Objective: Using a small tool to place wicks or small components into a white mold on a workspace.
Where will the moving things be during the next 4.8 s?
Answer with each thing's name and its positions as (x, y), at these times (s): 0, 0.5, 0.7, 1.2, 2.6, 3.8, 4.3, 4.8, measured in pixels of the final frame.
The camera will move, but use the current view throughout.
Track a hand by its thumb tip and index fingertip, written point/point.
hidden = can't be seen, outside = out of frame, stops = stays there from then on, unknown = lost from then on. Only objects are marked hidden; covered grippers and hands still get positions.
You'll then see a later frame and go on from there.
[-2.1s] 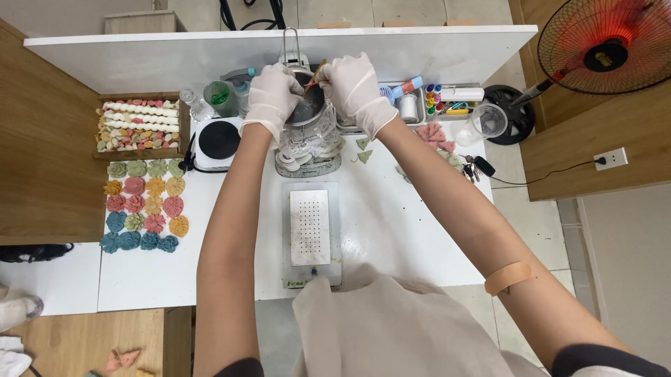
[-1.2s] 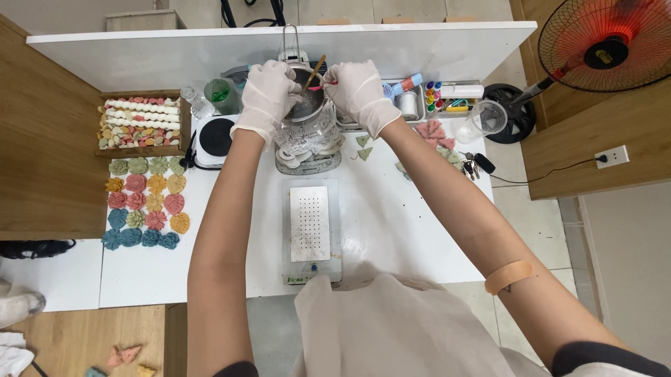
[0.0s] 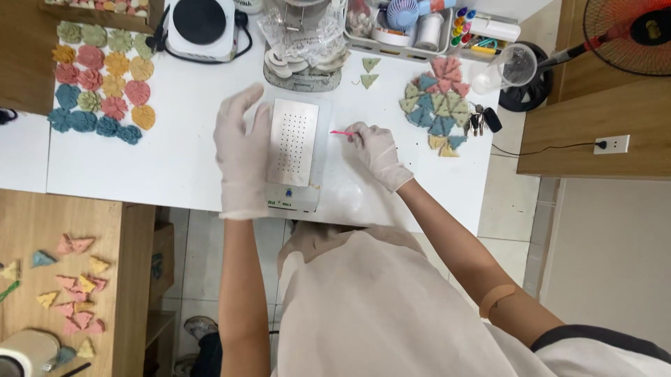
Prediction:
small pink scraping tool: (340, 132) (321, 110) (314, 113) (311, 123) (304, 169) (304, 176) (304, 183) (303, 73)
left hand: (265, 109)/(258, 90) (285, 220)/(277, 208) (313, 213)/(276, 196) (330, 206)/(289, 186) (336, 198)/(291, 180) (337, 193)/(295, 176) (338, 198)/(293, 182) (330, 107)/(272, 65)
right hand: (356, 138)/(350, 132) (330, 110)/(330, 108) (322, 111)/(327, 110) (319, 119)/(324, 118) (307, 171)/(313, 171) (302, 178)/(307, 179) (305, 184)/(308, 186) (295, 75)/(298, 74)

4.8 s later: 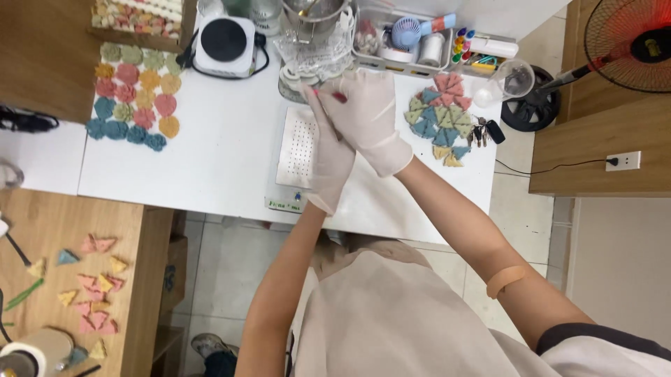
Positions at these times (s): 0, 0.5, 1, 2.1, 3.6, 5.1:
small pink scraping tool: (328, 93) outside outside outside hidden (325, 168)
left hand: (350, 125)/(301, 87) (325, 1)/outside (337, 4)/outside (328, 11)/(312, 1) (284, 78)/(279, 72) (339, 209)/(307, 187)
right hand: (321, 95)/(323, 94) outside outside outside (358, 50)/(354, 58) (331, 169)/(330, 167)

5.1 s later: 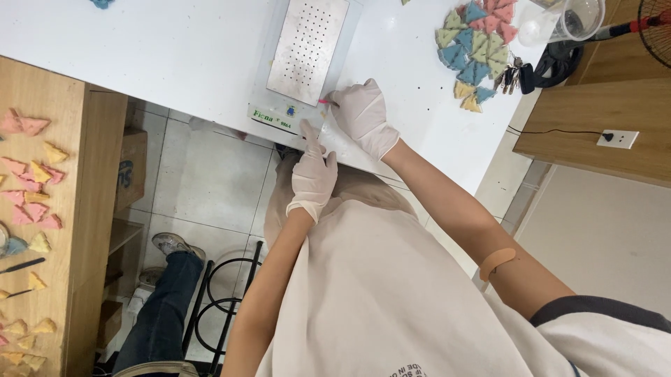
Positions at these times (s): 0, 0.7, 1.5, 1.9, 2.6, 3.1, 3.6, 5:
small pink scraping tool: (326, 102) (324, 103) (322, 107) (321, 106) (344, 119) (339, 121) (332, 120) outside
left hand: (332, 156)/(299, 122) (329, 153)/(297, 119) (327, 153)/(294, 119) (328, 153)/(294, 119) (329, 153)/(308, 115) (331, 150)/(320, 131) (339, 153)/(331, 146) outside
right hand: (333, 105)/(331, 102) (338, 101)/(345, 101) (338, 104)/(341, 101) (339, 108)/(342, 108) (346, 121)/(344, 117) (344, 122)/(345, 121) (337, 123)/(338, 122) outside

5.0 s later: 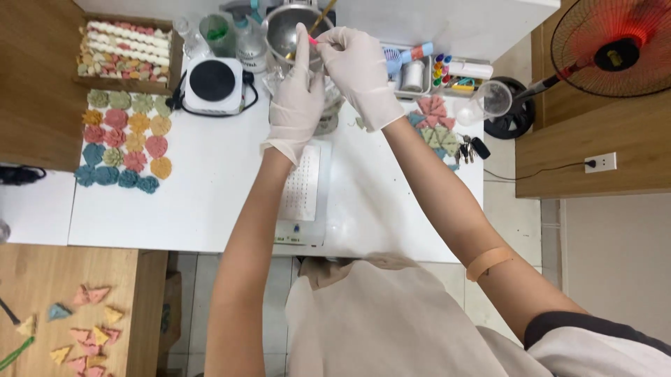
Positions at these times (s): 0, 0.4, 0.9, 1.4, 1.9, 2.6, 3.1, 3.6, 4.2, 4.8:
small pink scraping tool: (318, 43) (311, 44) (312, 48) (314, 52) (315, 55) (338, 178) (319, 193) (321, 179) (369, 175) (321, 186)
left hand: (319, 81)/(296, 29) (308, 51)/(302, 28) (308, 57)/(308, 44) (312, 63)/(310, 51) (306, 64)/(303, 57) (283, 103)/(274, 92) (310, 192)/(283, 167) stops
right hand: (323, 45)/(322, 45) (319, 45)/(319, 44) (321, 51)/(319, 47) (320, 55)/(321, 54) (326, 58)/(323, 53) (347, 182)/(343, 182) (327, 195)/(320, 194) (328, 182)/(325, 176) (361, 180)/(354, 168) (321, 188)/(319, 183)

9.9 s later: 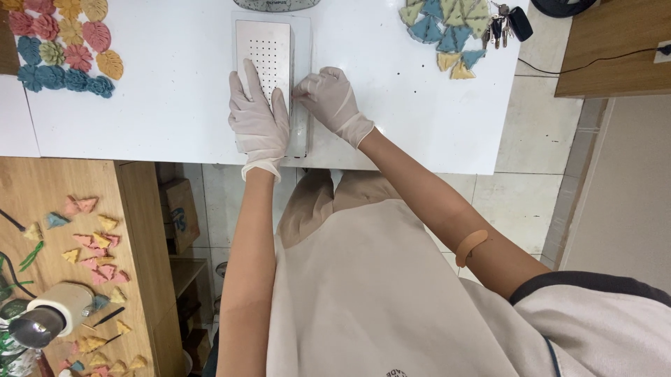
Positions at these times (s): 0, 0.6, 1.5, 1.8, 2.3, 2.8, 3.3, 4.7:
small pink scraping tool: (298, 97) (303, 92) (298, 58) (302, 80) (299, 120) (294, 125) (299, 84) (298, 131)
left hand: (278, 92)/(243, 62) (279, 97)/(239, 66) (243, 146)/(225, 133) (256, 159)/(234, 146) (280, 167)/(252, 151) (298, 171)/(270, 150) (303, 175)/(277, 154) (315, 161)/(283, 134)
right hand: (298, 93)/(299, 92) (302, 95)/(300, 92) (303, 59)/(299, 57) (305, 82)/(301, 80) (301, 119)/(298, 118) (299, 128)/(297, 124) (302, 87)/(299, 84) (300, 134)/(302, 129)

